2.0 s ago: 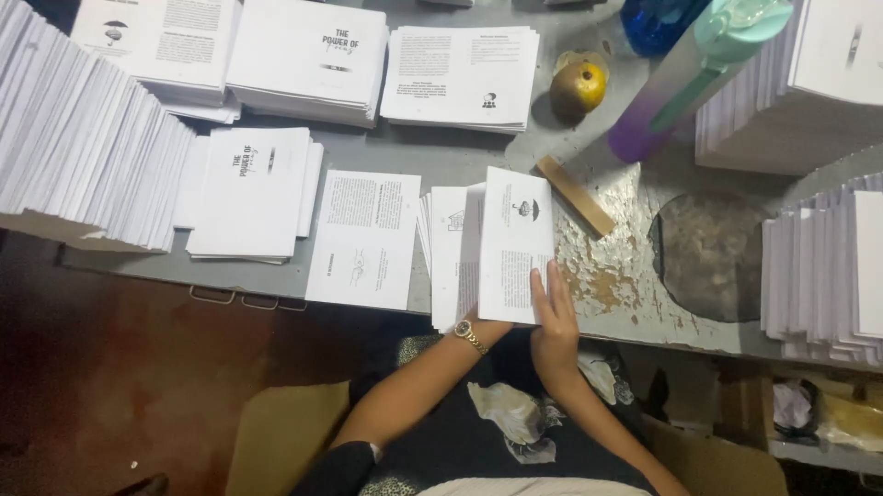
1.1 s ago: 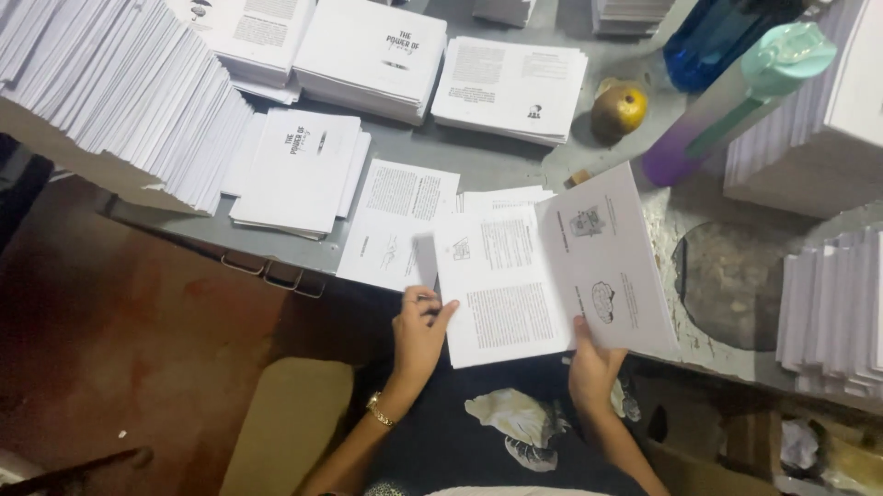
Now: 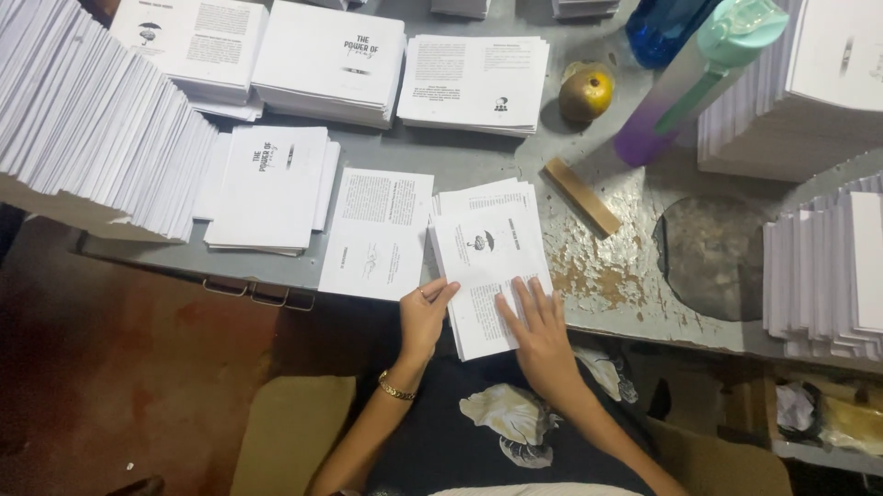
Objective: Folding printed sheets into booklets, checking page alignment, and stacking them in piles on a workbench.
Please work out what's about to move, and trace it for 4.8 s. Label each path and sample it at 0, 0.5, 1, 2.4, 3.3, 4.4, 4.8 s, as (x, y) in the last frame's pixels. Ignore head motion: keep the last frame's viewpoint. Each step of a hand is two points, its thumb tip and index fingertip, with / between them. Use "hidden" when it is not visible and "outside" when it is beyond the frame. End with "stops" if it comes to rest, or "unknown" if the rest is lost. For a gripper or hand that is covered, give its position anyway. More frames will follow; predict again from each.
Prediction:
folded sheets with umbrella illustration: (494, 277) (506, 291) (507, 293) (499, 308) (500, 311) (511, 275) (505, 268)
left hand: (463, 280)/(451, 275) (464, 300)/(453, 294) (460, 314)/(454, 320) (448, 327)/(440, 330) (443, 328)/(436, 326) (474, 285)/(452, 274) (463, 268)/(448, 259)
right hand: (517, 332)/(497, 299) (554, 306)/(571, 286) (552, 324)/(572, 288) (571, 334)/(573, 312) (591, 335)/(632, 293) (566, 274)/(581, 246) (554, 267)/(565, 245)

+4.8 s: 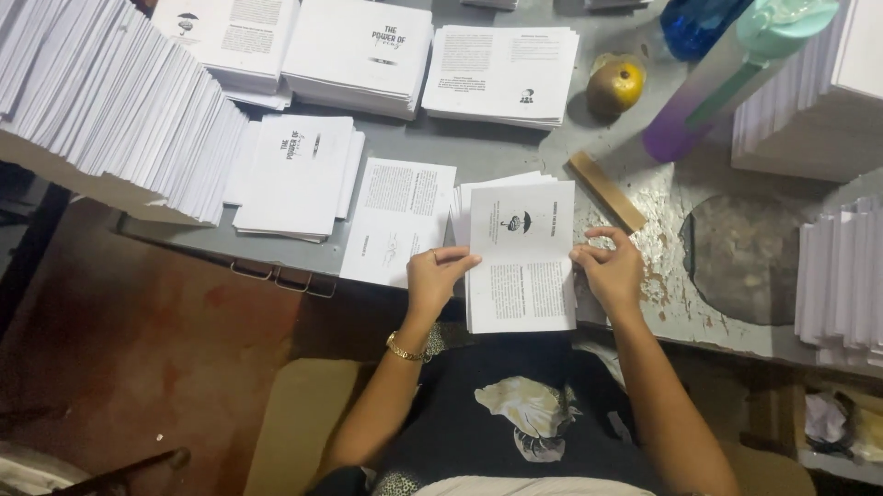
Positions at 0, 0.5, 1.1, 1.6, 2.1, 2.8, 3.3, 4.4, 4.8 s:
wooden creasing block: (606, 192) (606, 192) (606, 192) (606, 192) (599, 181) (572, 267) (565, 157) (579, 156) (579, 156)
folded sheets with umbrella illustration: (521, 258) (514, 243) (509, 239) (507, 238) (511, 239) (506, 238) (506, 240) (544, 221) (544, 221)
folded sheets with 'The Power of' title page: (397, 222) (397, 222) (397, 222) (397, 222) (397, 222) (397, 222) (397, 222) (376, 242) (487, 251)
left hand: (479, 256)/(465, 247) (472, 246)/(457, 233) (520, 259)/(539, 254) (528, 263)/(543, 252) (531, 268)/(542, 255) (526, 268)/(521, 231) (527, 269)/(525, 234) (374, 300)/(367, 314) (545, 329)/(530, 299)
right hand: (572, 258)/(584, 237) (564, 240)/(577, 214) (557, 233)/(575, 204) (556, 230)/(569, 191) (596, 193)/(613, 174) (586, 287)/(559, 264) (567, 169)/(556, 146) (532, 300)/(520, 270) (554, 292)/(560, 262)

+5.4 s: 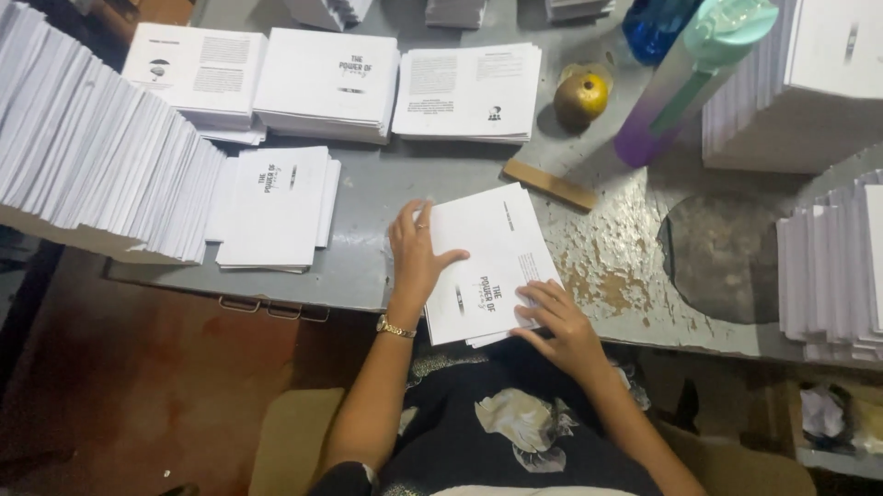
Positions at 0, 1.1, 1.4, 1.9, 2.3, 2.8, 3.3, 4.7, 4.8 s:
folded sheets with 'The Power of' title page: (476, 269) (475, 270) (479, 263) (526, 252) (536, 255) (524, 259) (510, 260) (485, 296) (483, 297)
left hand: (466, 254)/(428, 203) (446, 244)/(418, 209) (419, 227)/(433, 215) (543, 297)/(539, 257) (541, 278)/(535, 260) (523, 298)/(532, 234) (493, 265)/(480, 233) (459, 307)/(451, 302) (453, 308)/(446, 302)
right hand: (509, 330)/(514, 312) (512, 329)/(514, 311) (507, 338)/(521, 286) (552, 287)/(560, 284) (574, 284)/(571, 292) (574, 296)/(572, 313) (544, 295)/(541, 272) (523, 362)/(497, 320) (518, 366)/(518, 315)

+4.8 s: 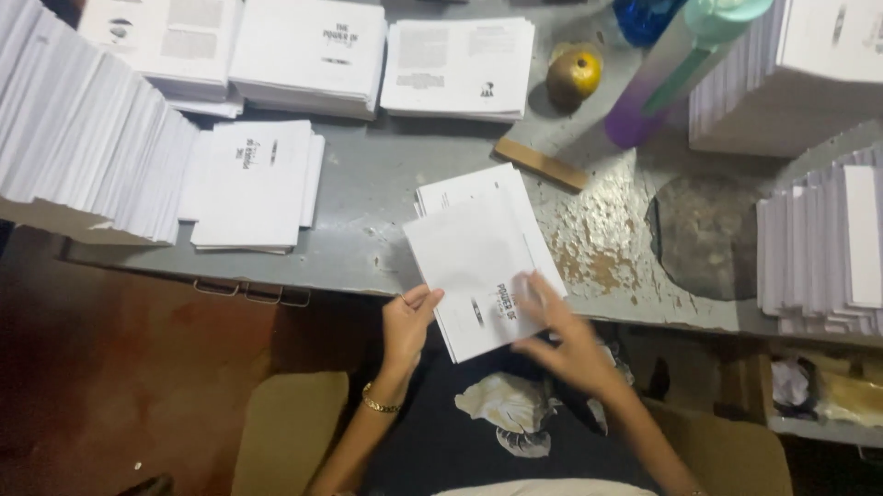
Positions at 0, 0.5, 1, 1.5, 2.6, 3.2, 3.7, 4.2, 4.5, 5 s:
folded sheets with 'The Power of' title page: (473, 278) (486, 276) (488, 277) (483, 280) (478, 291) (486, 260) (487, 244) (478, 240) stops
left hand: (443, 290)/(435, 284) (438, 299)/(435, 290) (442, 304)/(440, 310) (440, 311)/(433, 328) (423, 310)/(420, 307) (445, 265)/(427, 257) (448, 250)/(430, 242) (437, 249)/(418, 238) (439, 249)/(411, 233) (507, 247)/(519, 237)
right hand: (510, 346)/(511, 295) (537, 282)/(548, 266) (549, 291)/(558, 263) (543, 291)/(545, 266) (557, 306)/(559, 292) (544, 258)/(545, 251) (540, 239)/(542, 231) (527, 232)/(529, 228) stops

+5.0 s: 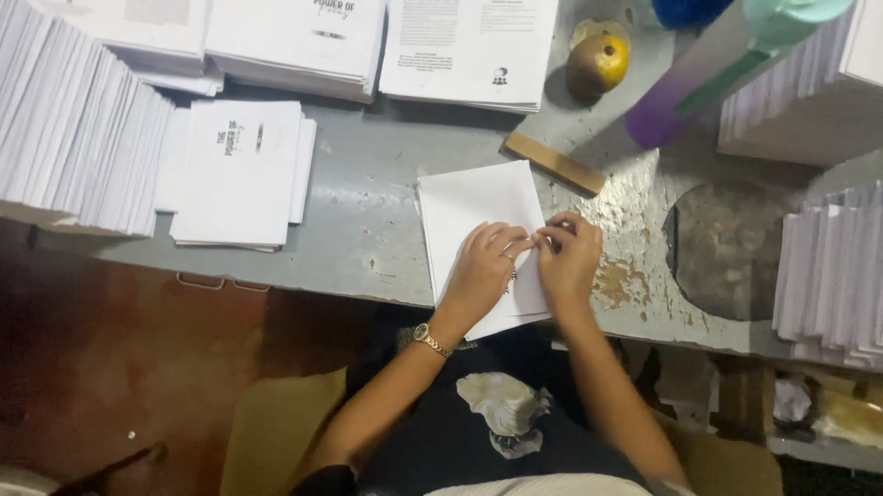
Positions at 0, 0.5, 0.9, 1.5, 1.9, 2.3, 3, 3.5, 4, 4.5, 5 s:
wooden creasing block: (555, 163) (555, 163) (549, 162) (574, 315) (544, 175) (563, 165) stops
folded sheets with 'The Power of' title page: (483, 240) (482, 242) (483, 248) (481, 245) (484, 245) (482, 248) (489, 297) (500, 300) (493, 301) (512, 297) (505, 304)
bundle of folded printed text sheets: hidden hidden hidden hidden hidden hidden (431, 259) (428, 271) (432, 276) (432, 273) (438, 296)
left hand: (517, 255)/(531, 244) (522, 256)/(526, 241) (513, 258)/(511, 234) (504, 252)/(503, 234) (506, 251)/(504, 234) (471, 263)/(462, 245) (465, 328)/(464, 315) (436, 312)/(455, 303) (462, 321)/(465, 304) (449, 313)/(461, 306) (463, 318)/(467, 312)
right hand: (537, 240)/(540, 235) (534, 235)/(537, 235) (549, 175)/(557, 149) (581, 323)/(555, 302) (550, 184)/(537, 162) (518, 235)/(533, 203) (526, 310)/(544, 289) (547, 304)/(564, 287) (541, 305)/(550, 279) (543, 308)/(563, 287) (541, 306)/(559, 289)

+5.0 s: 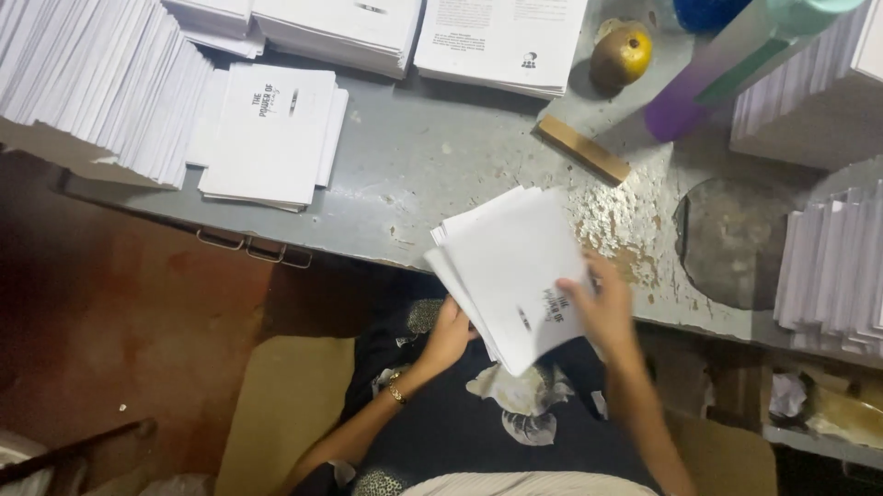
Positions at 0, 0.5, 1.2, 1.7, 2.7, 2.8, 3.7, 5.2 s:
folded sheets with 'The Power of' title page: (517, 280) (508, 286) (615, 284) (518, 275) (546, 261) (563, 260) (551, 250) outside
bundle of folded printed text sheets: (450, 273) (446, 271) (506, 275) (450, 263) (549, 229) (567, 239) (555, 237) hidden
left hand: (474, 294)/(477, 291) (475, 290)/(477, 284) (475, 297)/(471, 286) (464, 293)/(471, 288) (487, 290)/(474, 295) (500, 270)/(502, 272) (505, 258)/(507, 254) outside/(878, 250)
right hand: (554, 282)/(571, 268) (552, 287)/(562, 268) (626, 276)/(643, 269) (555, 277)/(572, 262) (591, 274)/(594, 249) (611, 278)/(614, 253) (588, 275)/(601, 247) outside

